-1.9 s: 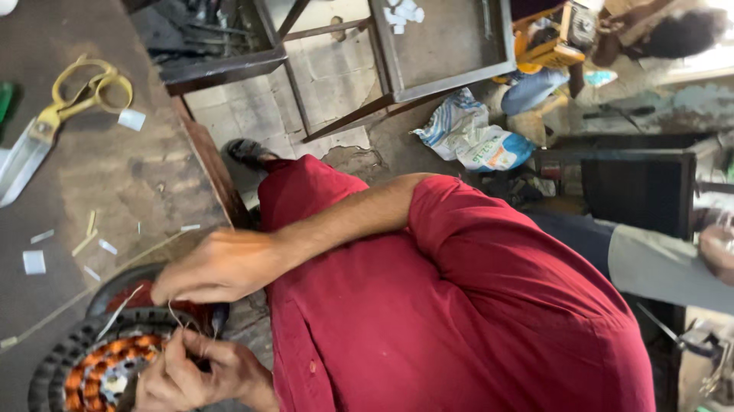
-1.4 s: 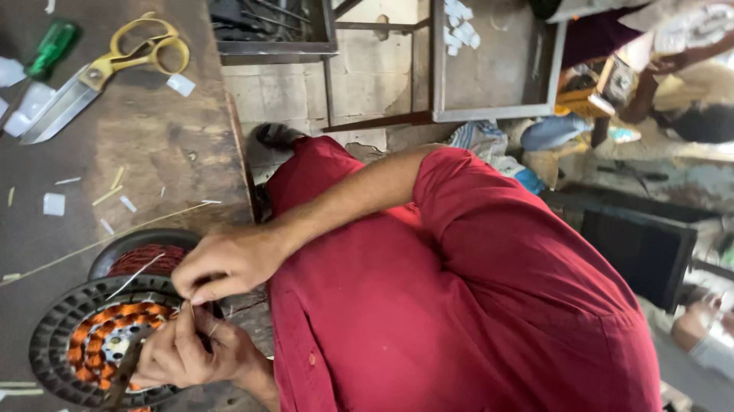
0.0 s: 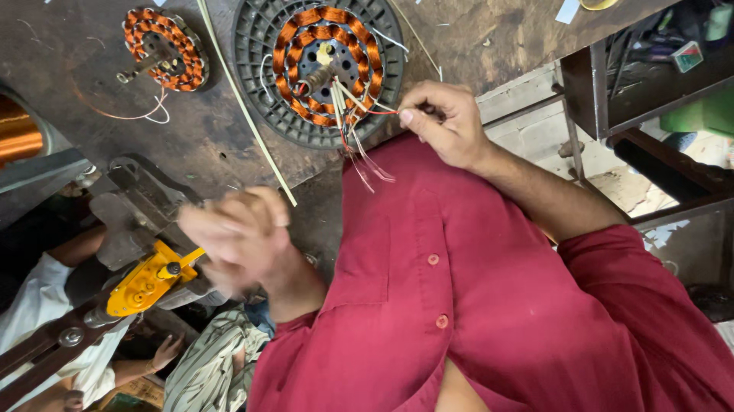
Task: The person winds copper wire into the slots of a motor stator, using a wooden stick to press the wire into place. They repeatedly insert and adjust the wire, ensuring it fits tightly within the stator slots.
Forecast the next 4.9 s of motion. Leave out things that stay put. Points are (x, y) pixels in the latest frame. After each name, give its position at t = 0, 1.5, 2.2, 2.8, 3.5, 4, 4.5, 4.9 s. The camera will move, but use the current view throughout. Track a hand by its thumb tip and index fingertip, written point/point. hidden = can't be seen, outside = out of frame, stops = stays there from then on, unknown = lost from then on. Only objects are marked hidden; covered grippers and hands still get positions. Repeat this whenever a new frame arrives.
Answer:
copper-wound motor stator with lead wires: (327, 66) (328, 66) (329, 69) (331, 73) (331, 80) (333, 79) (336, 85) (338, 86)
left hand: (204, 272)/(226, 236) (393, 123)/(392, 109) (395, 124)/(394, 109) (393, 128)/(394, 117) (390, 132)/(397, 120) stops
right hand: (406, 111)/(407, 116) (404, 109)/(407, 105) (406, 117)/(408, 109) (416, 114)/(418, 126) (414, 137)/(420, 108) (419, 115)/(415, 104) (428, 119)/(421, 107) (429, 114)/(421, 130)

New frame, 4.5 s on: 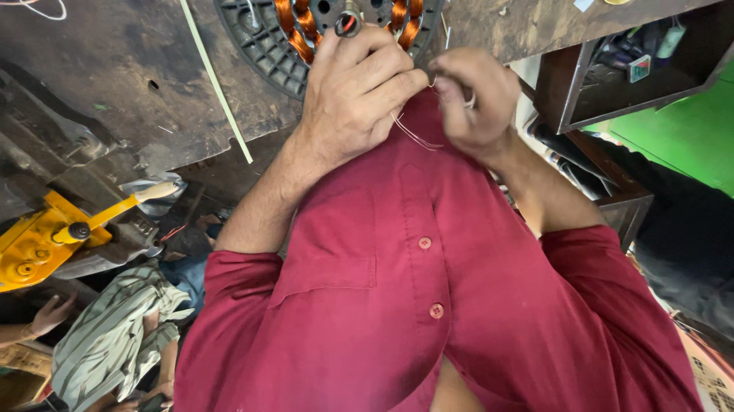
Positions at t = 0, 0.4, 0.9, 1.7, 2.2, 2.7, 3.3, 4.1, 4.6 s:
copper-wound motor stator with lead wires: (349, 11) (348, 14) (346, 19) (344, 22) (342, 22) (338, 20) (332, 29) (348, 10) outside
left hand: (407, 90)/(420, 77) (403, 93)/(415, 80) (401, 94)/(413, 80) (397, 92)/(411, 81) (393, 95)/(409, 82) (394, 94)/(405, 82) (382, 93)/(391, 83) (391, 145)/(274, 49) (350, 145)/outside
right hand: (449, 82)/(444, 66) (446, 77)/(431, 94) (426, 95)/(424, 87) (425, 88)/(433, 82) (427, 82)/(430, 87) (420, 93)/(426, 92) (421, 88)/(426, 81) (411, 27)/(389, 14) (403, 56)/(405, 53)

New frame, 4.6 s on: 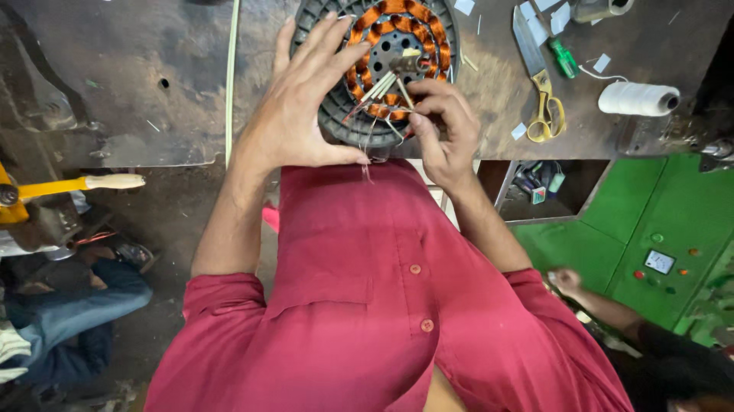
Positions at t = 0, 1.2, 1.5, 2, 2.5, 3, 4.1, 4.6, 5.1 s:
copper-wound motor stator with lead wires: (398, 59) (380, 49) (384, 49) (386, 59) (386, 53) (388, 57) (391, 65) (390, 72) (390, 73)
left hand: (364, 161)/(366, 42) (346, 92)/(344, 85) (352, 88)/(343, 77) (369, 114)/(335, 78) (394, 114)/(393, 106) (396, 120)/(404, 108) (395, 123)/(406, 115) (402, 119)/(407, 115) (395, 119)/(405, 108)
right hand: (416, 111)/(418, 110) (363, 100)/(357, 83) (368, 99)/(374, 87) (405, 102)/(409, 95) (427, 118)/(426, 108) (416, 121)/(422, 111) (425, 132)/(434, 132) (428, 118)/(439, 120) (428, 113)/(436, 115)

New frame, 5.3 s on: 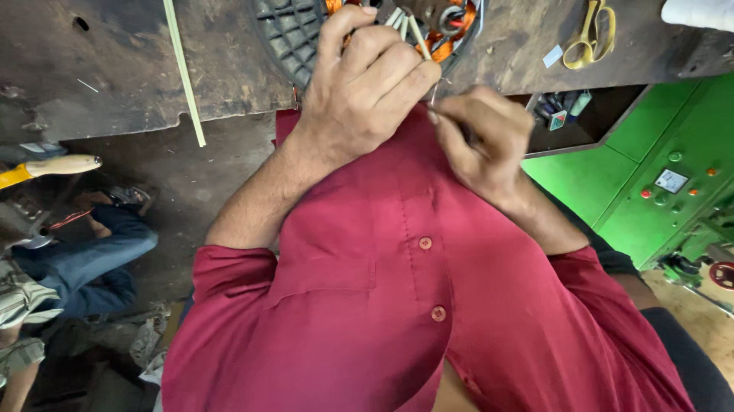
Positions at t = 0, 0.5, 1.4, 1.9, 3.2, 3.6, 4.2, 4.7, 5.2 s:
copper-wound motor stator with lead wires: (399, 9) (389, 13) (398, 1) (395, 1) (419, 8) (416, 7) (417, 10) (414, 20) (420, 15)
left hand: (407, 82)/(423, 67) (404, 93)/(421, 81) (398, 95)/(412, 87) (406, 88)/(408, 81) (434, 135)/(437, 89) (421, 95)/(438, 80) (424, 98)/(435, 92) (426, 109)/(434, 103) (426, 113)/(433, 110)
right hand: (435, 99)/(439, 97) (447, 65)/(457, 66) (444, 44)/(468, 29) (443, 80)/(437, 72) (460, 114)/(468, 106) (462, 111)/(470, 102) (448, 95)/(460, 93) (446, 118)/(458, 127) (443, 117)/(447, 119)

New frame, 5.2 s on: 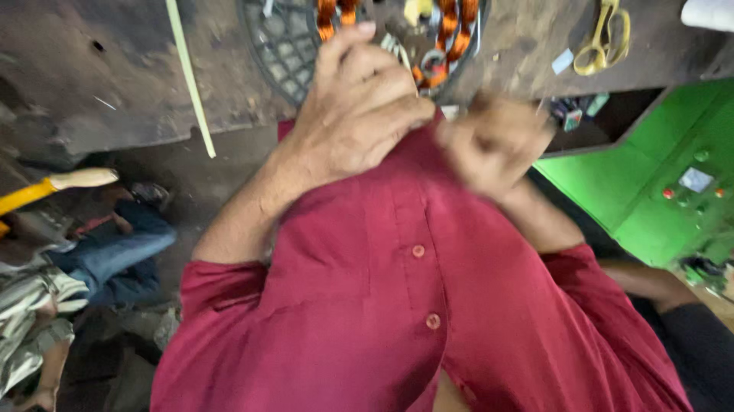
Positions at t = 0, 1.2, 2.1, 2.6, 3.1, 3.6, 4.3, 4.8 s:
copper-wound motor stator with lead wires: (397, 23) (394, 16) (409, 34) (409, 34) (404, 41) (412, 25) stops
left hand: (411, 119)/(418, 116) (411, 122)/(419, 105) (406, 137)/outside (384, 135)/(376, 101) (402, 119)/(414, 111) (438, 114)/(449, 98) (434, 107)/(440, 104) (440, 110)/(441, 104)
right hand: (431, 122)/(434, 124) (456, 142)/(473, 107) (505, 168)/(526, 56) (492, 104)/(479, 86) (496, 95)/(498, 88) (447, 106)/(467, 71) (457, 99)/(459, 98) (490, 105)/(492, 104)

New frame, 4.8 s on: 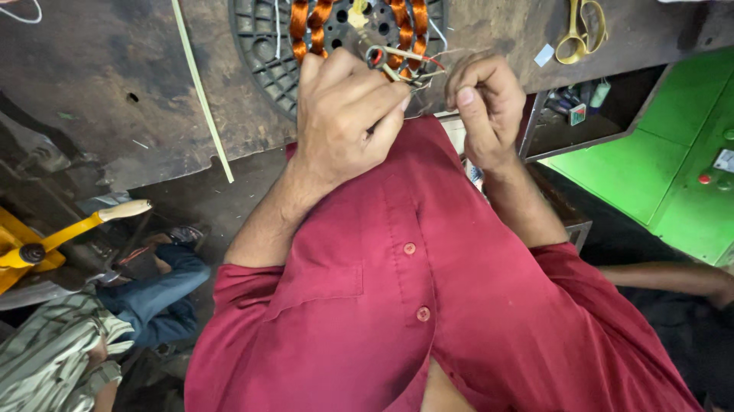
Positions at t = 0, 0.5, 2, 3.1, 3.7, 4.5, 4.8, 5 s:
copper-wound motor stator with lead wires: (359, 25) (352, 21) (350, 30) (354, 38) (345, 23) (351, 37) (350, 31) (358, 45)
left hand: (406, 98)/(404, 92) (397, 95)/(407, 79) (398, 99)/(412, 80) (399, 113)/(403, 109) (397, 116)/(407, 104) (397, 126)/(405, 113) (399, 126)/(406, 112) (410, 131)/(402, 111)
right hand: (455, 91)/(458, 89) (427, 93)/(432, 85) (434, 85)/(434, 87) (433, 104)/(444, 110) (442, 97)/(462, 99) (430, 120)/(435, 119) (436, 116)/(444, 115) (439, 128)/(463, 101)

